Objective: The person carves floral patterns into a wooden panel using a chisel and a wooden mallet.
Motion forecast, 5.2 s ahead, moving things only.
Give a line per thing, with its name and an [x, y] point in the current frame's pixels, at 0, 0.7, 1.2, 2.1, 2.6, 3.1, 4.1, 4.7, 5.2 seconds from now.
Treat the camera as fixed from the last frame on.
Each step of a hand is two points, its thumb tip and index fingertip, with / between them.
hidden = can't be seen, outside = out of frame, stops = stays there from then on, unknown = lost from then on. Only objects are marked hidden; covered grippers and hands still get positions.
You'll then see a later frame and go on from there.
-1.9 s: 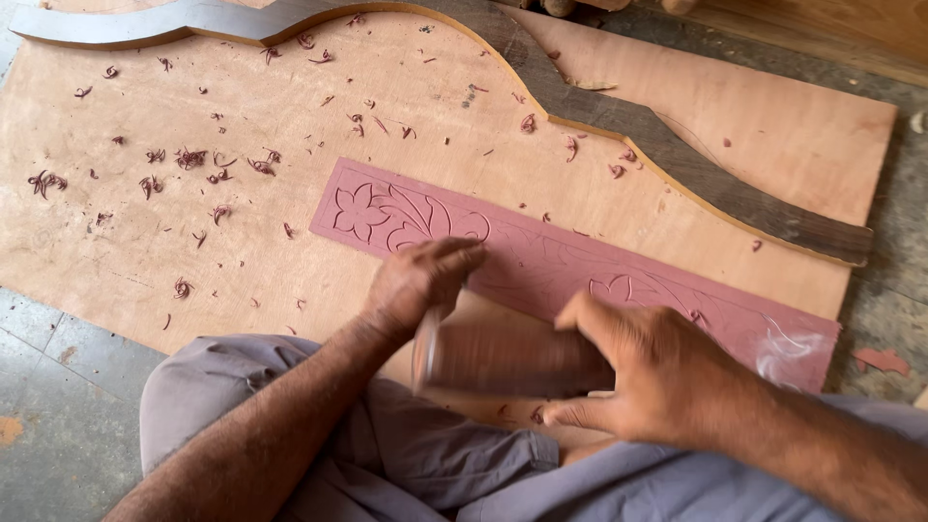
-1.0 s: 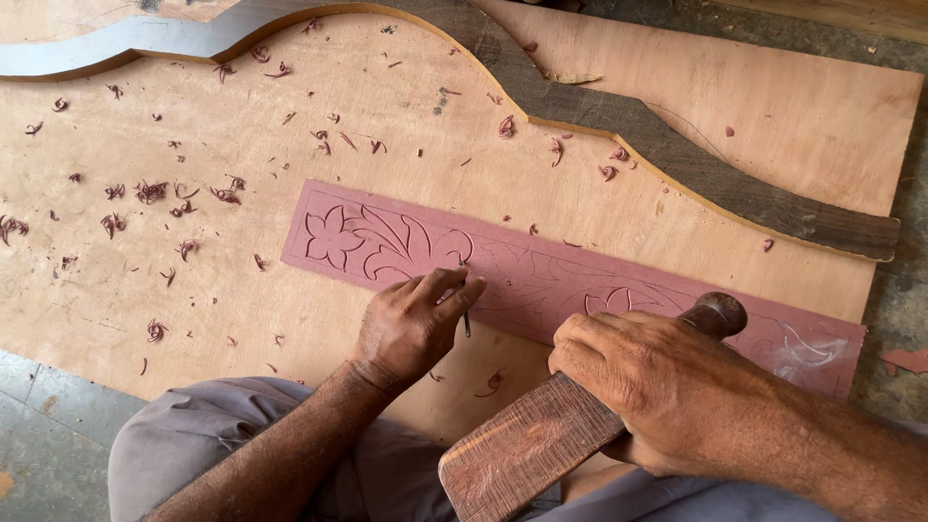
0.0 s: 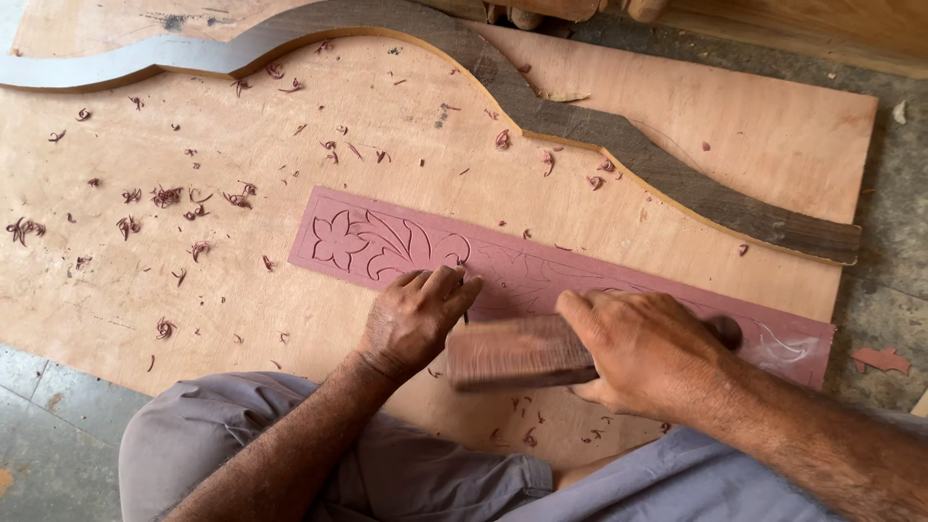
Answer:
dark wooden mallet: [573, 349] [546, 373] [534, 376] [539, 335] [646, 202] [619, 182] [578, 232] [567, 240] [575, 251]
thin metal chisel: [464, 296] [454, 300] [445, 297] [468, 259] [480, 239] [489, 199] [513, 233] [509, 240] [512, 242]
left hand: [460, 296]/[476, 279] [450, 301]/[471, 285] [440, 295]/[465, 287] [437, 240]/[451, 234] [482, 219]/[480, 212] [484, 206]/[501, 180] [506, 252]/[518, 246] [499, 259]/[516, 255] [499, 255]/[514, 257]
right hand: [586, 389]/[570, 316] [544, 417]/[557, 343] [527, 420]/[551, 349] [529, 389]/[555, 316] [605, 259]/[664, 199] [554, 222]/[608, 187] [533, 251]/[588, 182] [540, 258]/[594, 186] [545, 265]/[598, 194]

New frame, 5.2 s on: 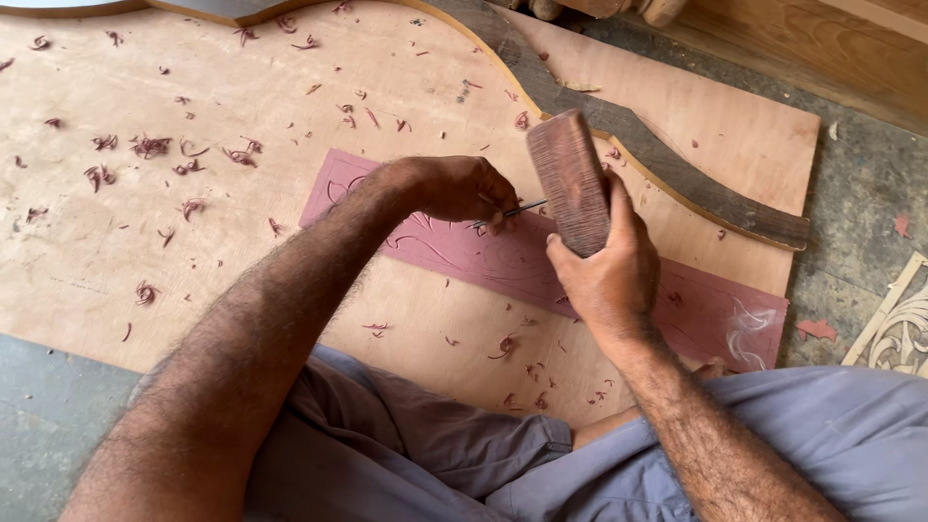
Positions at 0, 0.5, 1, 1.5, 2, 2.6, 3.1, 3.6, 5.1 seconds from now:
dark wooden mallet: [583, 220] [580, 212] [588, 192] [596, 184] [601, 158] [582, 144] [581, 125] [579, 119] [533, 129]
thin metal chisel: [509, 213] [503, 206] [498, 190] [492, 182] [486, 172] [476, 162] [473, 162] [466, 165] [453, 194]
left hand: [496, 225]/[508, 229] [491, 220]/[501, 221] [484, 208]/[496, 209] [480, 202]/[492, 201] [473, 196]/[487, 193] [463, 192]/[480, 192] [465, 192]/[478, 189] [464, 191]/[473, 186] [459, 217]/[467, 208]
right hand: [551, 233]/[611, 168] [548, 227]/[601, 162] [557, 218]/[602, 161] [562, 217]/[602, 148] [565, 201]/[603, 119] [557, 183]/[591, 92] [567, 177]/[582, 79] [562, 176]/[574, 73] [542, 165]/[521, 72]

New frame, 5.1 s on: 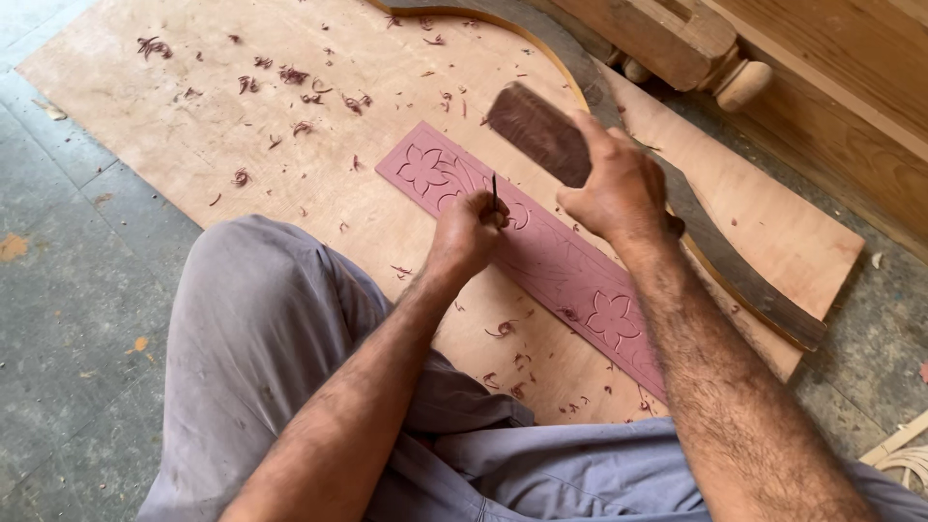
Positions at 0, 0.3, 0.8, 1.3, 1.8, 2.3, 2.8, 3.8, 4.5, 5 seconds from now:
dark wooden mallet: [576, 160] [591, 151] [585, 155] [580, 147] [575, 151] [576, 151] [591, 142] [573, 160] [568, 149] [570, 156]
thin metal chisel: [494, 199] [471, 169] [507, 182] [510, 190] [508, 183] [504, 180] [508, 189] [507, 184] [500, 180] [495, 183]
left hand: [493, 219]/[502, 216] [476, 190]/[483, 180] [497, 202]/[508, 197] [504, 206]/[510, 203] [497, 206]/[507, 200] [498, 203]/[505, 197] [503, 205]/[511, 201] [496, 206]/[506, 199] [489, 208]/[499, 201] [490, 212]/[497, 201]
right hand: [574, 192]/[580, 112] [574, 187]/[600, 108] [566, 188]/[590, 113] [555, 174]/[589, 102] [567, 181]/[580, 106] [569, 184]/[575, 109] [571, 168]/[606, 92] [565, 185]/[578, 110] [558, 181]/[579, 107] [559, 180]/[561, 102]

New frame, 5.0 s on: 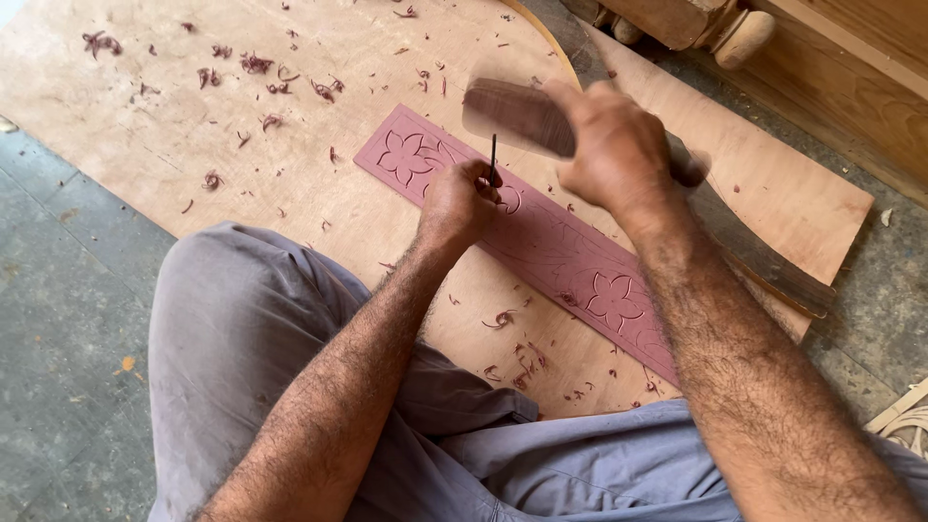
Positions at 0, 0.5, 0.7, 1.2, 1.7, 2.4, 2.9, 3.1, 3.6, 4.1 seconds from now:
dark wooden mallet: [573, 132] [575, 126] [558, 113] [548, 121] [551, 126] [529, 118] [514, 113] [513, 107] [508, 111] [519, 151]
thin metal chisel: [492, 167] [489, 169] [484, 169] [480, 173] [477, 176] [469, 188] [467, 193] [466, 195] [468, 198] [477, 208]
left hand: [489, 199]/[496, 186] [484, 196]/[492, 186] [480, 195]/[488, 186] [481, 202]/[487, 189] [482, 203]/[485, 194] [482, 200]/[481, 199] [480, 201]/[478, 206] [482, 204]/[479, 208] [486, 207]/[482, 211] [490, 213]/[485, 215]
right hand: [562, 159]/[560, 71] [554, 149]/[557, 63] [538, 149]/[559, 67] [537, 157]/[540, 70] [536, 146]/[520, 76] [522, 157]/[516, 70] [524, 155]/[511, 68] [516, 149]/[505, 75] [514, 149]/[499, 80] [530, 156]/[495, 111]

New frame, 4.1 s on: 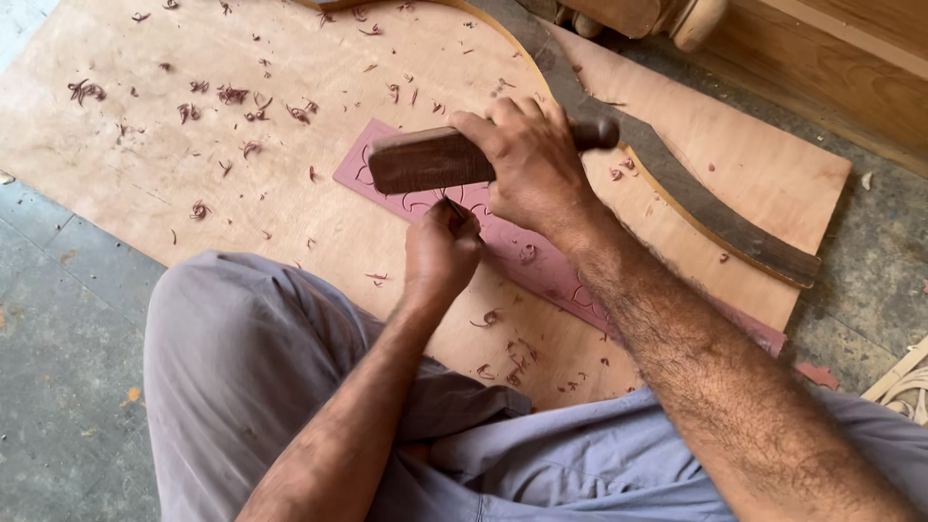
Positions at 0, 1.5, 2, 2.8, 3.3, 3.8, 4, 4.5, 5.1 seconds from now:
dark wooden mallet: [486, 152] [476, 132] [461, 133] [459, 133] [457, 161] [580, 112] [673, 91] [655, 149] [619, 159]
thin metal chisel: [455, 212] [456, 212] [456, 219] [454, 228] [455, 235] [541, 290] [492, 213] [442, 155] [430, 134]
left hand: [469, 216]/[464, 218] [471, 217]/[467, 220] [470, 221]/[466, 224] [470, 227]/[467, 229] [471, 232]/[467, 238] [550, 282]/[551, 289] [498, 223]/[493, 237] [451, 150]/[461, 169] [440, 141]/[446, 138]
right hand: [498, 156]/[457, 116] [487, 158]/[459, 108] [471, 156]/[452, 111] [472, 163]/[453, 111] [471, 182]/[442, 136] [578, 148]/[562, 71] [634, 153]/[667, 48] [609, 188]/[648, 124] [585, 195]/[617, 126]

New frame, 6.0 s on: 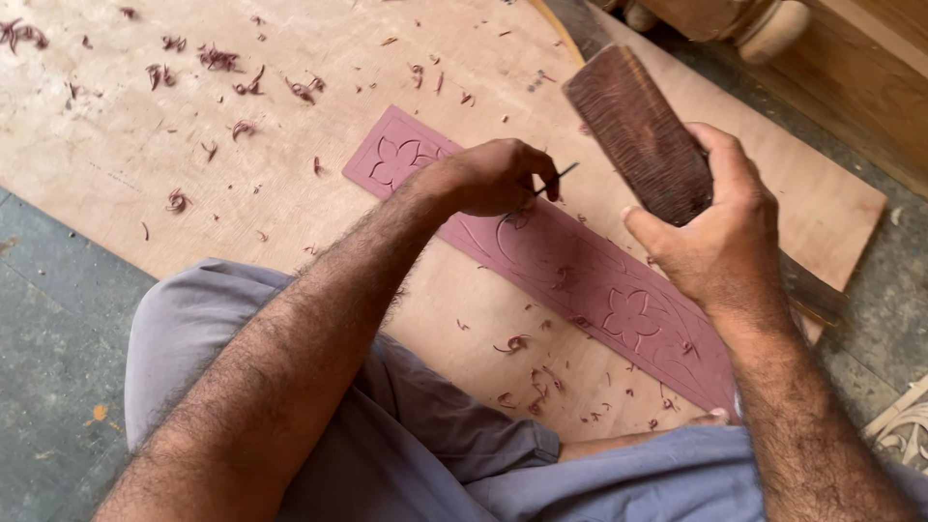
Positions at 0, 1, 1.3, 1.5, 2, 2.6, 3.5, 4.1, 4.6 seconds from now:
dark wooden mallet: [673, 177] [645, 178] [643, 178] [653, 169] [639, 180] [613, 138] [625, 120] [620, 140] [617, 133]
thin metal chisel: [541, 190] [543, 194] [542, 186] [541, 184] [527, 183] [518, 174] [517, 178] [509, 178] [505, 183]
left hand: [531, 199]/[553, 192] [531, 203]/[548, 204] [534, 198]/[547, 196] [532, 201]/[541, 196] [516, 201]/[529, 195] [508, 197]/[521, 191] [513, 198]/[519, 192] stops
right hand: [634, 206]/[682, 130] [605, 206]/[666, 129] [609, 211]/[666, 130] [618, 210]/[664, 128] [614, 216]/[661, 135] [603, 173]/[617, 84] [596, 155]/[642, 65] [603, 167]/[620, 77] [602, 163]/[614, 72]

